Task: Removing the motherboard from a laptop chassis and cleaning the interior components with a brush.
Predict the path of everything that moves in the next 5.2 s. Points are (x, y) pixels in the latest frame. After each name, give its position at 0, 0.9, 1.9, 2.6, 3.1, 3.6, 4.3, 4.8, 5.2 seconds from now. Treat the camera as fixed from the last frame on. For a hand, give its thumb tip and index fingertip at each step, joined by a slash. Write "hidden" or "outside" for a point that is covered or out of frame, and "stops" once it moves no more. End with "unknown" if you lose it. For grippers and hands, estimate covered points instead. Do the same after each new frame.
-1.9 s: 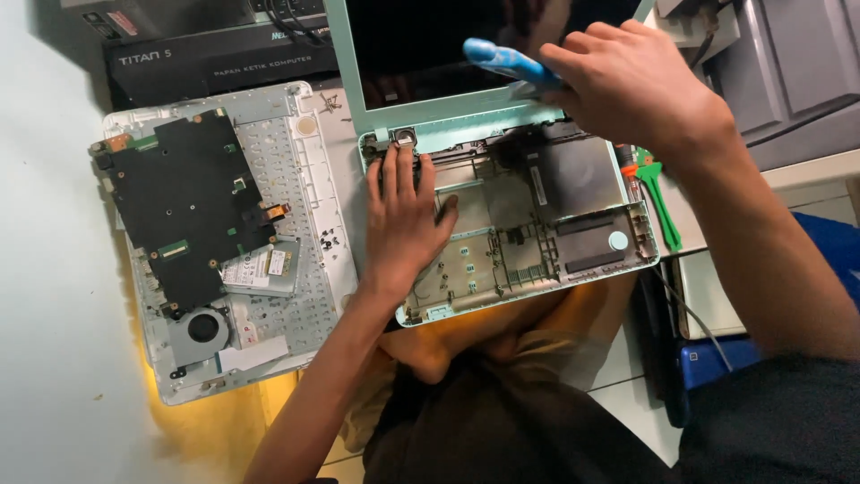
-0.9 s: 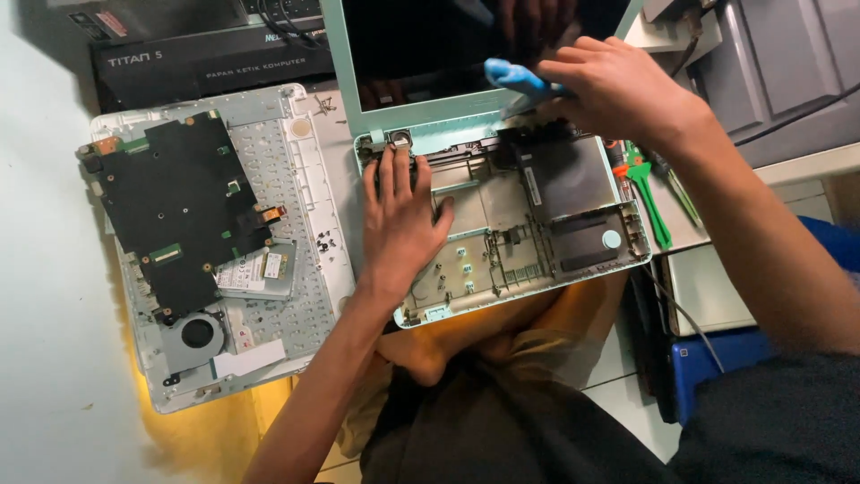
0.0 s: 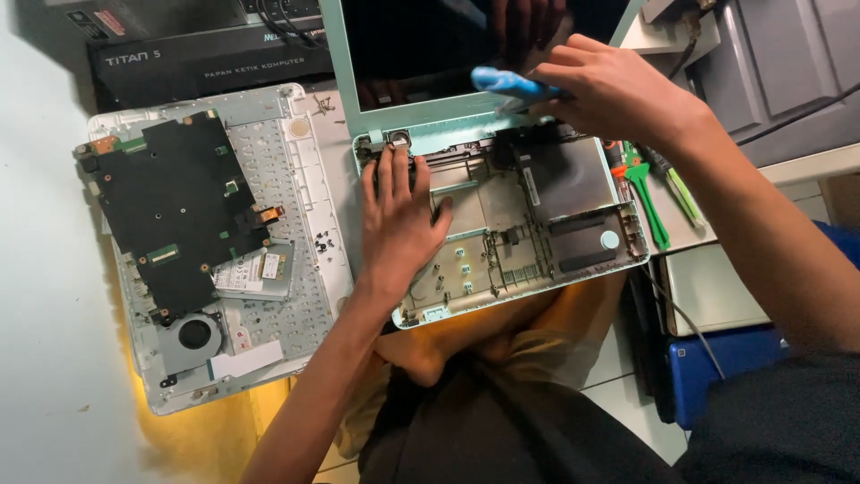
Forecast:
blue-handled cleaning brush: (528, 90) (533, 96) (507, 109) (535, 93) (532, 95) (527, 101) (521, 97) (564, 81) (614, 84)
right hand: (541, 113)/(542, 89) (566, 110)/(562, 83) (535, 120)/(531, 97) (552, 112)/(549, 85) (546, 116)/(537, 86) (546, 116)/(536, 88) (572, 100)/(564, 89) (583, 97)/(591, 75) (613, 108)/(607, 92)

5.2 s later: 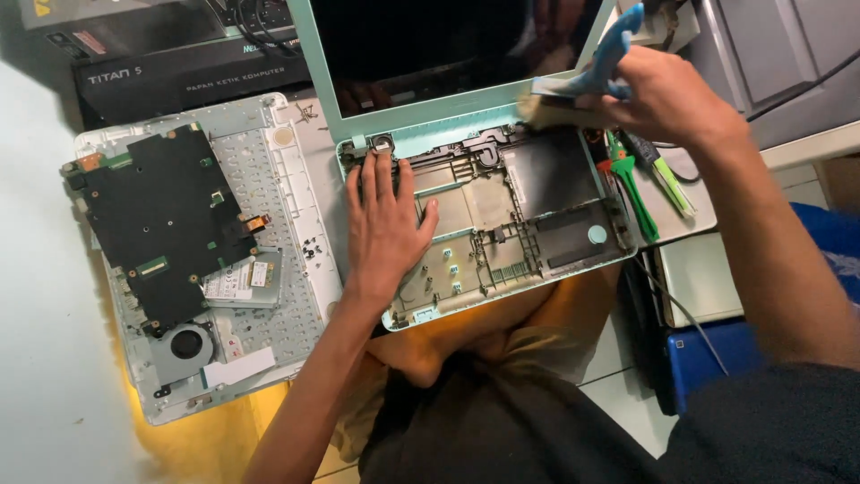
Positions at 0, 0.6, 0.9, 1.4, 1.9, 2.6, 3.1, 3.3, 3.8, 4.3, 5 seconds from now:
blue-handled cleaning brush: (591, 81) (602, 101) (587, 92) (437, 140) (463, 103) (437, 101) (432, 115) (414, 125) (433, 136) (343, 198) (434, 194)
left hand: (434, 200)/(403, 160) (436, 201)/(404, 162) (436, 201)/(403, 162) (435, 199)/(399, 163) (433, 199)/(395, 176) (432, 199)/(396, 174) (439, 240)/(393, 186) (435, 240)/(392, 190) (439, 240)/(390, 189) (435, 240)/(400, 206) (440, 241)/(390, 190)
right hand: (591, 105)/(585, 89) (592, 118)/(611, 104) (587, 113)/(605, 103) (454, 143)/(451, 127) (450, 121)/(454, 91) (421, 126)/(432, 105) (420, 128)/(432, 106) (404, 144)/(412, 119) (427, 154)/(434, 135) (372, 191)/(345, 186) (457, 197)/(436, 185)

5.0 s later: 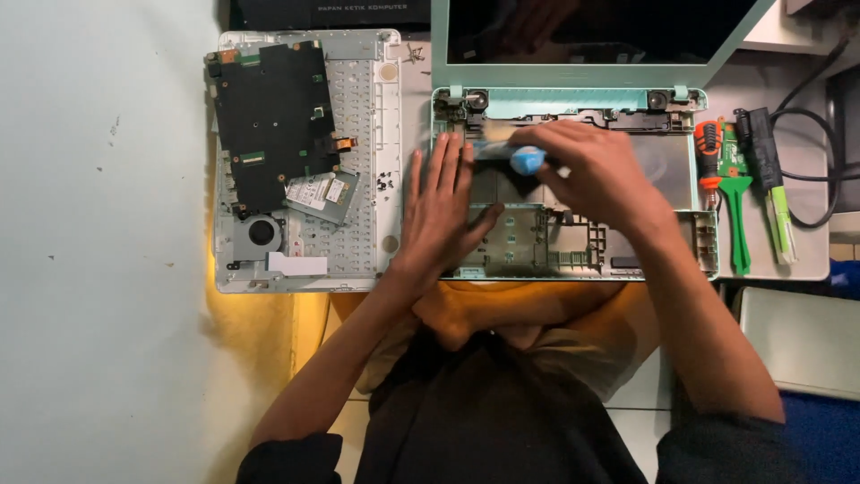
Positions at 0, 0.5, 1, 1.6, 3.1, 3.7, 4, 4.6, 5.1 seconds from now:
blue-handled cleaning brush: (513, 153) (601, 127) (649, 130) (657, 140) (764, 136) (581, 185) (634, 175) (604, 144) (643, 130)
right hand: (535, 163)/(518, 144) (602, 159)/(616, 138) (624, 144)/(651, 120) (634, 155)/(651, 135) (733, 131)/(753, 126) (598, 206)/(585, 161) (611, 180)/(619, 158) (592, 165)/(594, 133) (629, 151)/(646, 127)

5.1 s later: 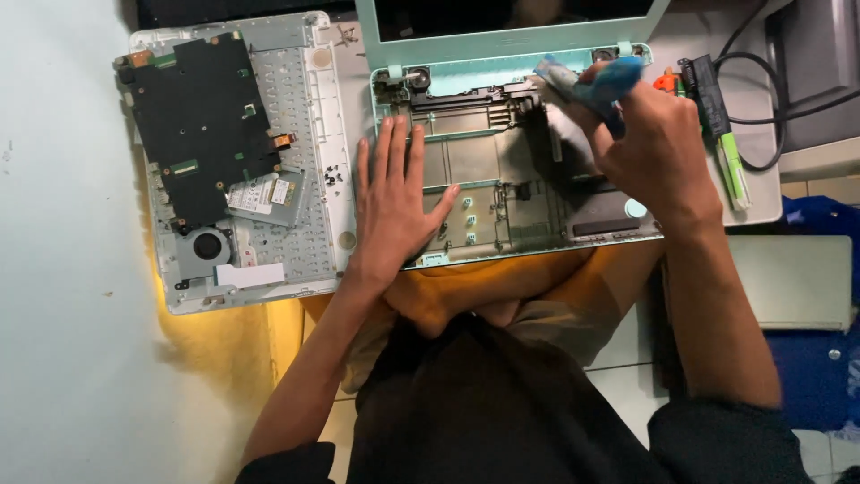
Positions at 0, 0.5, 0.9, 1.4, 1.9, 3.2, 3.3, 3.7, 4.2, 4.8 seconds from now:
blue-handled cleaning brush: (589, 91) (660, 103) (622, 127) (661, 109) (402, 135) (416, 155) (406, 108) (413, 93) (383, 96) (405, 91)
left hand: (459, 185)/(418, 121) (459, 185)/(421, 122) (459, 184)/(422, 122) (460, 184)/(420, 120) (458, 235)/(419, 189) (458, 239)/(430, 184) (460, 243)/(430, 184) (467, 248)/(432, 181) (463, 247)/(429, 184) (449, 212)/(429, 171)
right hand: (577, 115)/(590, 88) (642, 107)/(668, 85) (600, 126)/(620, 111) (631, 103)/(662, 95) (414, 168)/(410, 143) (415, 173)/(428, 156) (418, 135)/(428, 115) (402, 117)/(399, 93) (391, 118)/(395, 97) (400, 117)/(391, 93)

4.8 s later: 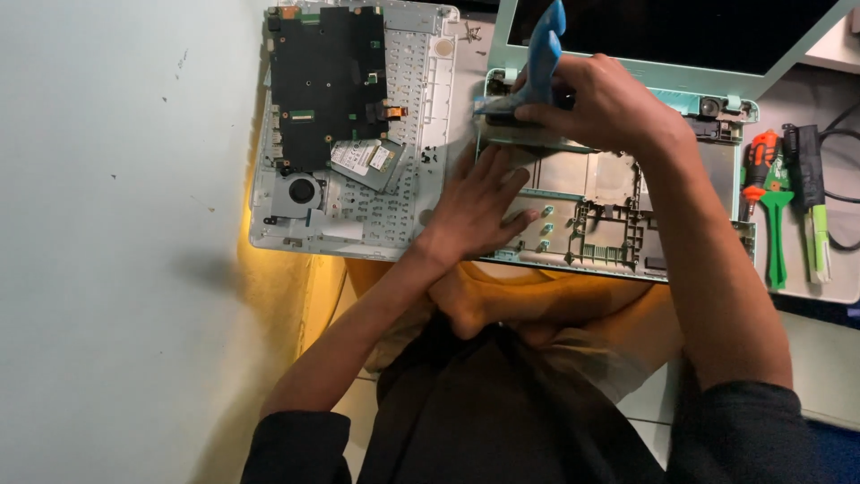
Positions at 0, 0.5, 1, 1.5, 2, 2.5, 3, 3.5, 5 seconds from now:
blue-handled cleaning brush: (532, 91) (534, 76) (516, 95) (613, 127) (737, 148) (800, 154) (690, 175) (538, 209) (566, 215)
left hand: (539, 214)/(527, 171) (541, 214)/(527, 174) (541, 211)/(533, 170) (534, 212)/(525, 179) (540, 214)/(533, 170) (540, 215)/(550, 158) (540, 216)/(542, 155) (498, 260)/(528, 155) (486, 262)/(526, 155)
right hand: (521, 114)/(517, 91) (523, 101)/(532, 73) (513, 117)/(524, 93) (605, 144)/(609, 120) (711, 161)/(732, 132) (769, 155)/(795, 146) (677, 180)/(689, 161) (558, 213)/(542, 199) (538, 235)/(545, 207)

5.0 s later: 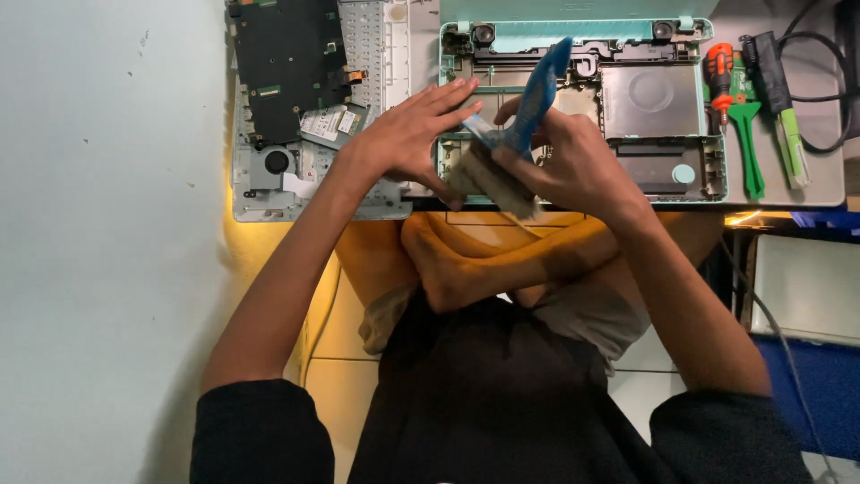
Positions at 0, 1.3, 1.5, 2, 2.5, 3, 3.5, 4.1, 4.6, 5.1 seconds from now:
blue-handled cleaning brush: (516, 137) (577, 143) (663, 156) (572, 171) (582, 167) (603, 147) (702, 124) (670, 131) (734, 119) (724, 166)
left hand: (457, 210)/(483, 102) (455, 216)/(483, 101) (457, 218)/(484, 102) (519, 226)/(496, 103) (527, 219)/(522, 112) stops
right hand: (491, 159)/(496, 134) (560, 163)/(566, 148) (636, 174)/(650, 147) (584, 181)/(579, 148) (590, 188)/(583, 158) (586, 167)/(597, 147) (682, 140)/(691, 115) (662, 155)/(678, 127) (699, 160)/(751, 145) (705, 184)/(738, 169)

